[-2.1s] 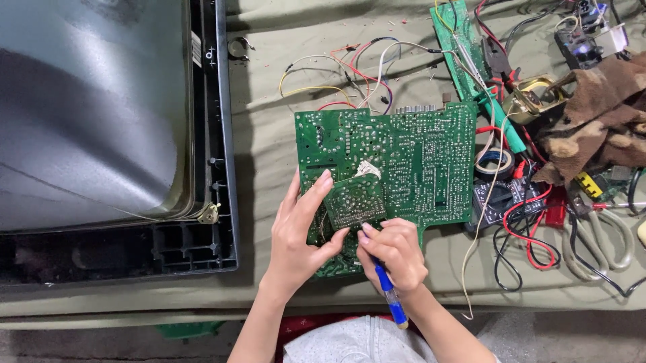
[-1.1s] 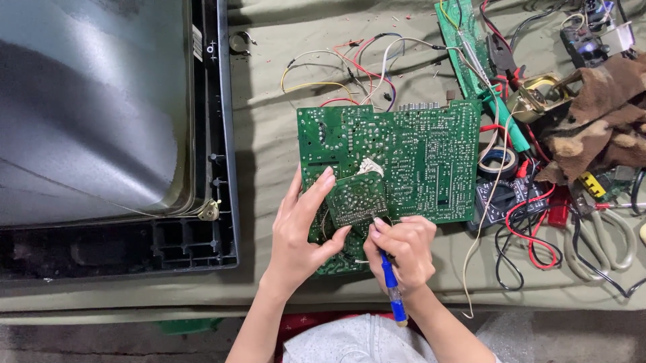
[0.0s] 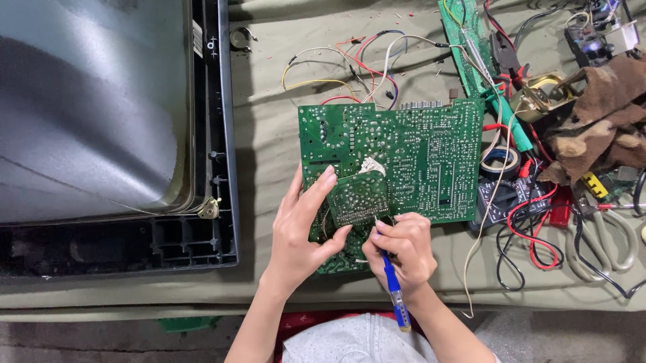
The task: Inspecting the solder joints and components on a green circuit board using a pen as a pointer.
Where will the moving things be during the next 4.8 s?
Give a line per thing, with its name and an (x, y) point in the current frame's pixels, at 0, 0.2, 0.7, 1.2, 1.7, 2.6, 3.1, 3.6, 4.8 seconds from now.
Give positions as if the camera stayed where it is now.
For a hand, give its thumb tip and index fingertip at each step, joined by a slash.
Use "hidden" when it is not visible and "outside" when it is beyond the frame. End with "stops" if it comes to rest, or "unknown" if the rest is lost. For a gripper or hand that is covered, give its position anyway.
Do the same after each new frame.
blue pen-shaped tool: (395, 288) (392, 291) (387, 293) (389, 289) (386, 289) (386, 287) (382, 290) (388, 291) (408, 278)
right hand: (369, 232)/(374, 240) (361, 239)/(368, 243) (358, 236)/(364, 244) (364, 230)/(363, 241) (365, 228)/(364, 241) (363, 227)/(362, 238) (355, 231)/(357, 240) (349, 235)/(356, 240) (368, 230)/(374, 233)

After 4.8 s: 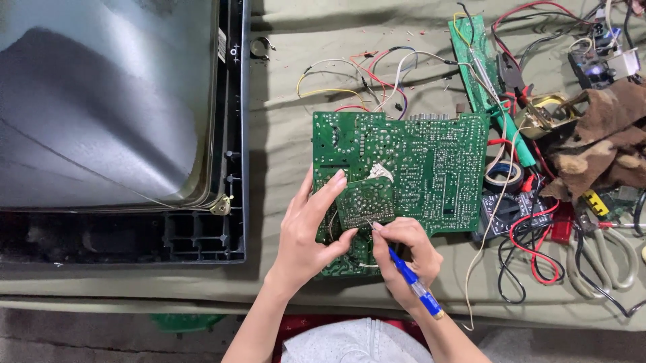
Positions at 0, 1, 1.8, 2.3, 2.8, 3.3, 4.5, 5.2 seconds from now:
blue pen-shaped tool: (413, 279) (422, 273) (402, 289) (393, 288) stops
right hand: (376, 232)/(382, 235) (378, 230)/(388, 233) (369, 238)/(377, 242) (364, 240)/(369, 241) (364, 240)/(369, 242) (364, 238)/(370, 241) (376, 230)/(375, 245) (373, 233)/(374, 249)

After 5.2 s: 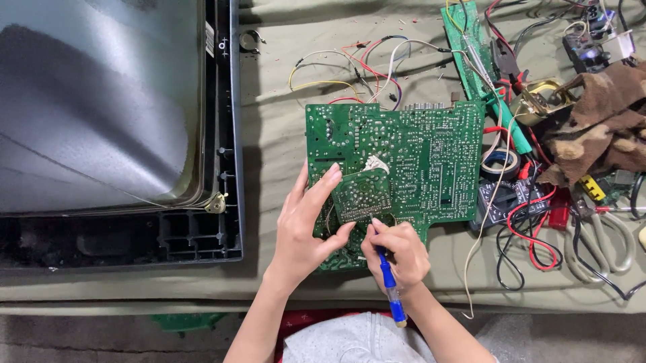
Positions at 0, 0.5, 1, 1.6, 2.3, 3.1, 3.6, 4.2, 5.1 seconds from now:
blue pen-shaped tool: (390, 284) (391, 284) (390, 284) (389, 282) (401, 284) (403, 283) stops
right hand: (371, 226)/(372, 243) (370, 227)/(372, 244) (371, 226)/(373, 243) (371, 229)/(378, 241) (373, 227)/(384, 242) stops

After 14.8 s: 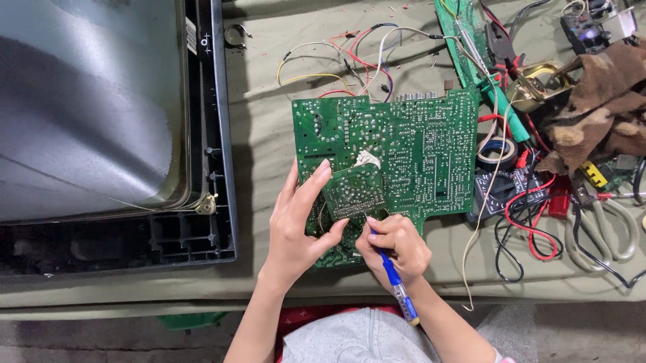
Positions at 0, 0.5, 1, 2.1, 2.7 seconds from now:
blue pen-shaped tool: (395, 280) (395, 278) (396, 279) (356, 312) (438, 322)
right hand: (365, 222)/(369, 240) (365, 222)/(367, 240) (371, 222)/(374, 239) (372, 254)/(353, 220) (424, 264)/(415, 262)

